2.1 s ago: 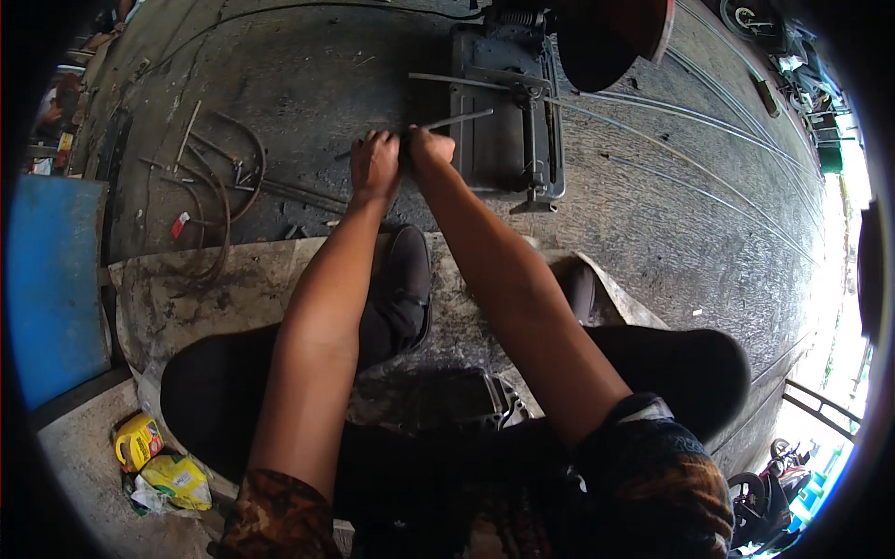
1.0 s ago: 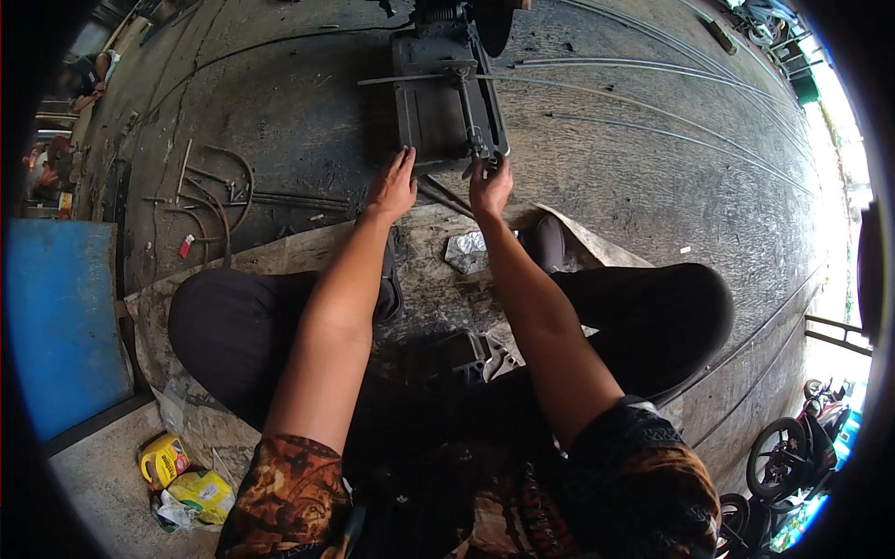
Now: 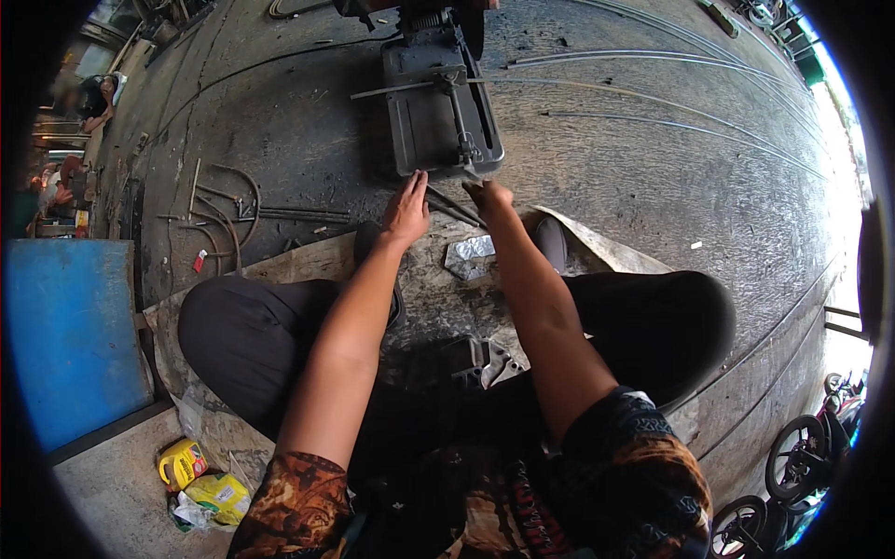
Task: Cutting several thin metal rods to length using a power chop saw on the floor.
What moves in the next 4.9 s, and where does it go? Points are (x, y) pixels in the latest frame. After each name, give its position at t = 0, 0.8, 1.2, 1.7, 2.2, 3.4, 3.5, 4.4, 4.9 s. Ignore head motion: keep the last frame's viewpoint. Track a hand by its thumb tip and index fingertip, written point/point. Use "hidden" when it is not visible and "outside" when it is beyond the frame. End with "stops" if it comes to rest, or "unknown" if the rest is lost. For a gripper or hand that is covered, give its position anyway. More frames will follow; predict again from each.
red chop saw with dark metal base: (438, 67) (438, 67) (438, 67) (438, 67) (438, 67) (438, 67) (438, 67) (438, 67) (426, 31)
left hand: (420, 203)/(419, 173) (430, 204)/(427, 174) (432, 203)/(426, 176) (427, 194)/(418, 168) (417, 196)/(408, 171) (470, 169)/(471, 179) (473, 171)/(471, 180) (441, 163)/(431, 162) outside
right hand: (466, 189)/(478, 184) (469, 163)/(477, 175) (471, 177)/(493, 169) (483, 159)/(463, 167) (469, 180)/(482, 175) (492, 136)/(504, 148) (495, 132)/(501, 148) (505, 142)/(511, 152) outside

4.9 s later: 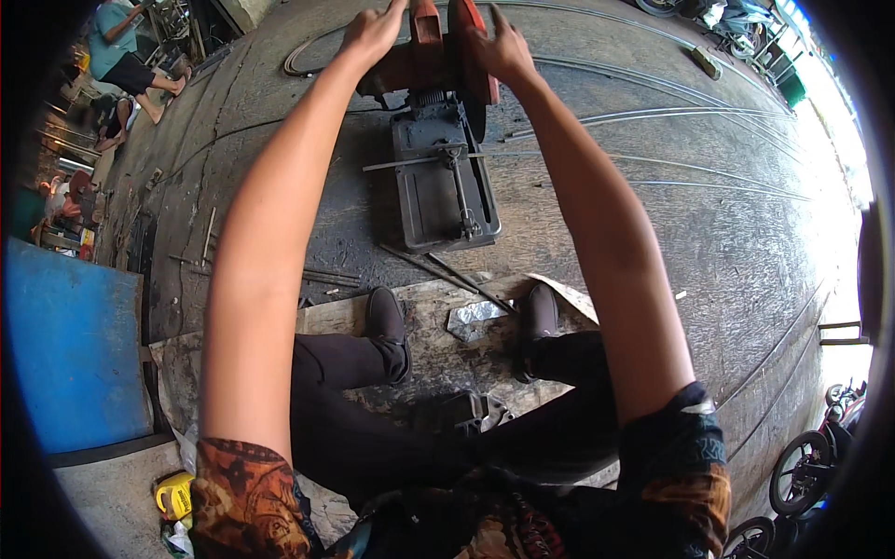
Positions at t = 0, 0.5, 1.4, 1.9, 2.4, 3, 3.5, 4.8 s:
red chop saw with dark metal base: (438, 112) (450, 104) (453, 108) (451, 115) (454, 119) (454, 122) (462, 128) (462, 134)
left hand: (402, 1)/(388, 19) outside/(450, 11) (454, 15)/(449, 28) (460, 42)/(458, 53) (463, 49)/(455, 58) (463, 55)/(456, 61) (470, 90)/(463, 98) (476, 136)/(470, 140)
right hand: (481, 27)/(505, 6) (471, 25)/outside (481, 31)/(480, 1) (482, 42)/(484, 7) (484, 56)/(495, 23) (485, 56)/(492, 17) (484, 89)/(500, 53) (488, 125)/(504, 95)

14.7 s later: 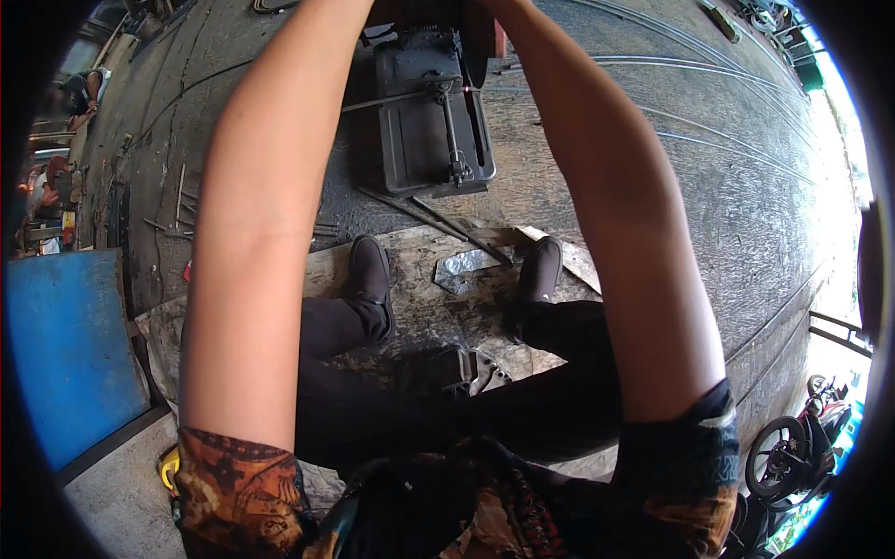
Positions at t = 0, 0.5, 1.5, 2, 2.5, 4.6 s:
left hand: outside outside (432, 143)/(430, 108) (411, 210)/(410, 174) (407, 222)/(408, 186) (387, 226)/(384, 193)
right hand: outside outside (504, 138)/(525, 118) (479, 181)/(494, 169) (468, 175)/(485, 176) (471, 197)/(486, 183)

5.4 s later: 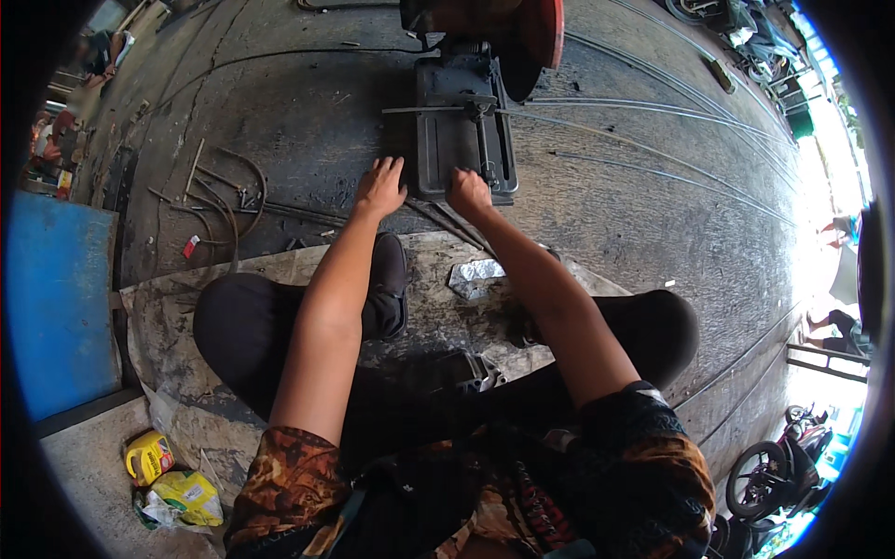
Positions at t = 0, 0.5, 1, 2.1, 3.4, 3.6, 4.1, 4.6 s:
short thin metal rod: (438, 109) (438, 109) (433, 113) (397, 154) (520, 183) (525, 186) (528, 178) (530, 179)
left hand: (402, 188)/(400, 159) (403, 160)/(398, 137) (388, 166)/(381, 142) (366, 195)/(369, 163) (477, 197)/(484, 165) (480, 198)/(486, 167) (473, 194)/(478, 165) (481, 190)/(486, 160)
right hand: (451, 182)/(452, 179) (439, 130)/(440, 128) (419, 119)/(420, 118) (410, 165)/(403, 159) (530, 200)/(528, 192) (532, 202)/(531, 194) stops

